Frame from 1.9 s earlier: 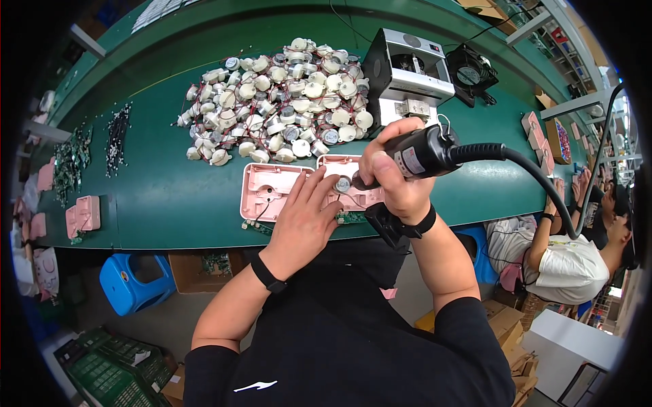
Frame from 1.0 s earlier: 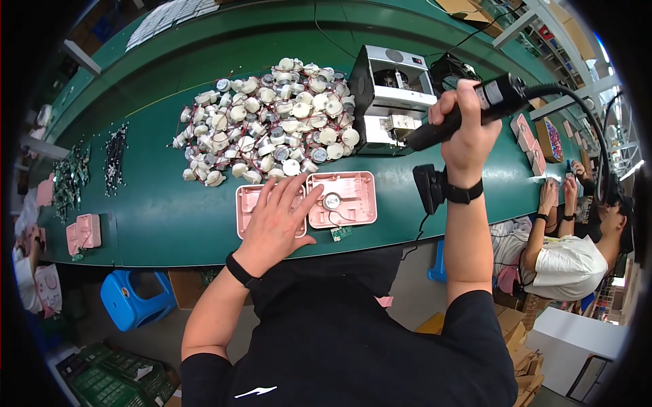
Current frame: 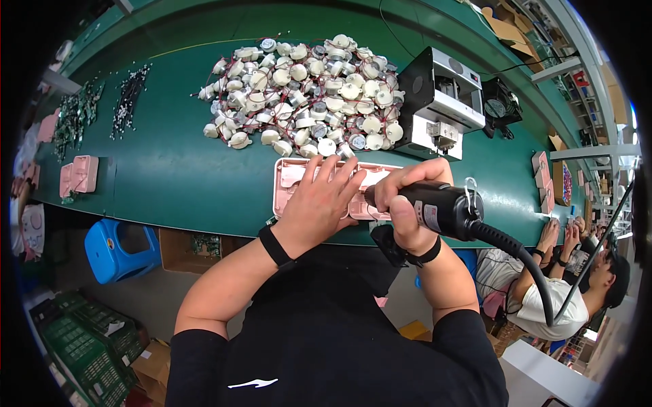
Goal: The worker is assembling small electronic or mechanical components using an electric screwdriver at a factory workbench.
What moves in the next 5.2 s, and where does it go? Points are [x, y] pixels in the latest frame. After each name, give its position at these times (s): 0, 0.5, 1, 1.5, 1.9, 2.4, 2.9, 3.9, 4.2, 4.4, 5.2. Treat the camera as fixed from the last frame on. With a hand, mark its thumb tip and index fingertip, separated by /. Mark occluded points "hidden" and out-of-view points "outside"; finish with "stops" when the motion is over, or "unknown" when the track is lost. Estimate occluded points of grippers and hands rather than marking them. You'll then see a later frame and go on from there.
black electric screwdriver: [428, 207] [469, 225] [527, 148] [531, 196] [529, 223] [522, 232] [519, 240] [513, 240] [512, 240] [511, 240] [433, 209]
pink hinged plastic case: [346, 190] [346, 190] [365, 196] [384, 200] stops
small round motor with wires: hidden hidden hidden [276, 151] [270, 159] [247, 167] [289, 184] [340, 209] [341, 207] [342, 205] [345, 200]
left hand: [354, 221]/[363, 173] [327, 228]/[329, 174] [289, 205]/[283, 189] [287, 173]/[284, 152] [272, 167]/[271, 146] [251, 164]/[255, 150] [288, 179]/[298, 172] [329, 214]/[345, 205] [330, 213]/[350, 209] [335, 212]/[350, 206] [340, 208]/[350, 191]
right hand: [389, 201]/[410, 173] [453, 220]/[464, 185] [527, 121]/[525, 117] [546, 180]/[535, 165] [547, 219]/[538, 192] [540, 237]/[530, 198] [533, 245]/[523, 208] [523, 244]/[515, 210] unknown

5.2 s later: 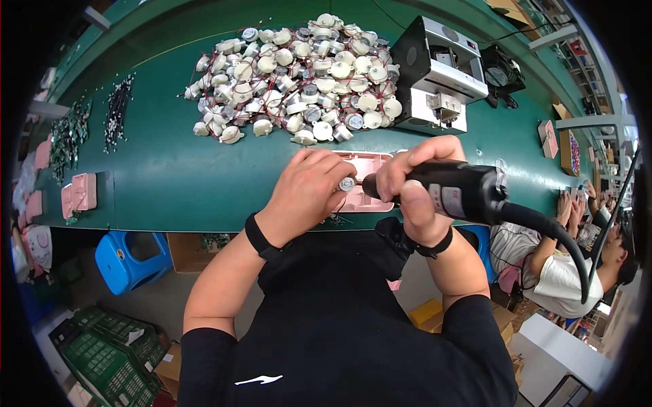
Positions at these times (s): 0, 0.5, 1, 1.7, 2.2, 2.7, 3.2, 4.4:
black electric screwdriver: [440, 190] [423, 168] [422, 146] [517, 178] [471, 191] [551, 164] [528, 110] [426, 178]
pink hinged plastic case: [387, 183] [387, 183] [387, 183] [387, 183] [395, 177] [407, 166] [414, 168] [407, 168]
small round motor with wires: [346, 184] [345, 184] [345, 182] [346, 185] [352, 181] [363, 170] [370, 172] hidden
left hand: [343, 194]/[351, 175] [341, 192]/[350, 175] [341, 192]/[348, 174] [334, 190]/[334, 162] [331, 201]/[321, 181] [341, 187]/[335, 165] [350, 191]/[340, 167] [353, 186]/[343, 157]
right hand: [404, 192]/[420, 156] [376, 165]/[397, 138] [375, 151]/[388, 128] [501, 154]/[505, 155] [455, 183]/[464, 184] [554, 139]/[546, 136] [527, 79]/[517, 83] [392, 182]/[411, 142]

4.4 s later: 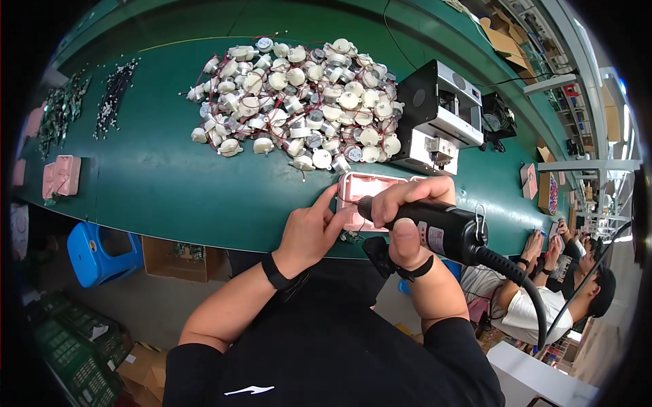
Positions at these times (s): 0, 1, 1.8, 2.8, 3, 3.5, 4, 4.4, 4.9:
black electric screwdriver: [426, 224] [428, 207] [424, 226] [435, 219] [440, 213] [248, 184] [270, 202] [281, 210] [387, 238]
pink hinged plastic case: [392, 203] [392, 203] [392, 203] [392, 203] [392, 203] [400, 201] [451, 204] [515, 180] [518, 190]
small round motor with wires: hidden hidden hidden hidden hidden [368, 204] [437, 212] hidden hidden
left hand: [343, 216]/[337, 187] [347, 217]/[334, 187] [346, 217]/[339, 187] [345, 219]/[333, 188] [340, 246]/[331, 206] [276, 241]/[271, 224] [290, 253]/[280, 236] [305, 253]/[296, 237] [343, 268]/[336, 243]
right hand: [398, 226]/[414, 188] [398, 201]/[418, 175] [397, 236]/[414, 194] [417, 220]/[432, 182] [399, 210]/[412, 182] [398, 214]/[413, 213] [460, 216]/[462, 219] [498, 183]/[502, 185] [398, 236]/[386, 206]

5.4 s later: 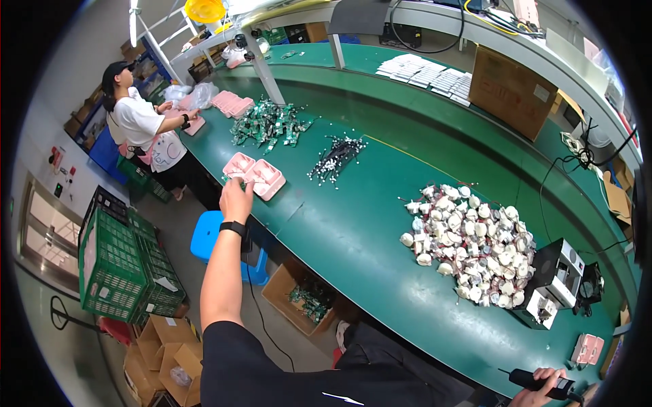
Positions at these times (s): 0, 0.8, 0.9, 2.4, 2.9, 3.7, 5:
black electric screwdriver: [540, 384] [536, 386] [534, 386] [528, 394] [538, 380] [561, 369] [512, 363]
pink hinged plastic case: [254, 175] [282, 177] [285, 180] [465, 324] stops
small round motor with wires: [406, 239] [406, 239] [406, 239] [406, 239] [392, 243] [448, 328] [472, 347]
left hand: [254, 182]/[245, 179] [277, 176]/[271, 179] [282, 177]/[278, 179] [403, 251]/[404, 238] [392, 251]/[390, 234] [441, 336]/[458, 307] [469, 355]/[481, 340]
right hand: [556, 372]/[556, 374] [554, 376]/[551, 377] [552, 375]/[551, 374] [527, 384]/[536, 381] [548, 369]/[548, 367] [566, 355]/[567, 350] [499, 358]/[506, 352]

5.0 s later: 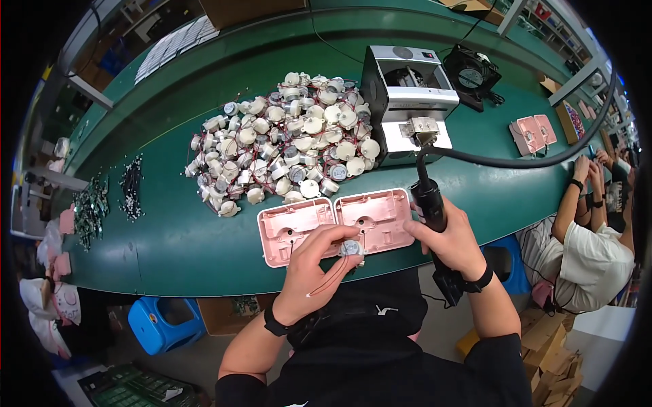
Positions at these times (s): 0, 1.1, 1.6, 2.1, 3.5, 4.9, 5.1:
black electric screwdriver: [435, 219] [538, 223] [464, 197] [444, 198] hidden [510, 154] [471, 224]
pink hinged plastic case: [335, 226] [338, 226] [338, 226] [338, 226] [338, 226] [346, 227] [353, 227]
small round motor with wires: [350, 248] [370, 221] [370, 221] [368, 221] [367, 222] [375, 216] [375, 216]
left hand: [358, 258]/[355, 232] [367, 231]/[370, 207] [365, 232]/[369, 211] [364, 233]/[368, 213] [364, 232]/[366, 214] [280, 252]/[267, 231] [288, 250]/[274, 226]
right hand: [409, 228]/[416, 212] [532, 233]/[518, 189] [422, 193]/[436, 166] [396, 203]/[418, 172] unknown

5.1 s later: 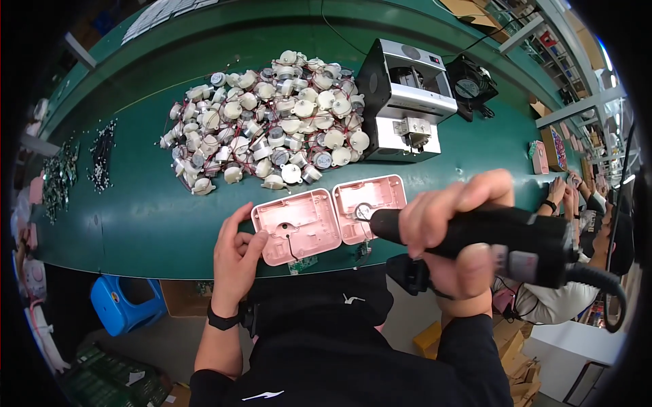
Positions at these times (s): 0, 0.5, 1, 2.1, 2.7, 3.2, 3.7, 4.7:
black electric screwdriver: [479, 239] [435, 229] [426, 220] [516, 143] [510, 229] [511, 250] [504, 256] [412, 216]
pink hinged plastic case: [333, 218] [373, 209] stops
small round motor with wires: [273, 182] [273, 182] [273, 182] [269, 184] [250, 216] [309, 231] [329, 223] [328, 217]
left hand: [262, 235]/[248, 208] [280, 238]/[257, 202] [274, 234]/[255, 201] [275, 193]/[263, 176] [246, 216]/[246, 199] [311, 242]/[318, 221] [325, 231]/[339, 209] [323, 224]/[337, 199]
right hand: [480, 261]/[472, 197] [411, 243]/[423, 193] [385, 243]/[413, 193] [521, 116]/[511, 105] [530, 236]/[511, 190] [521, 266]/[503, 210] [508, 275]/[493, 221] [336, 220]/[367, 182]

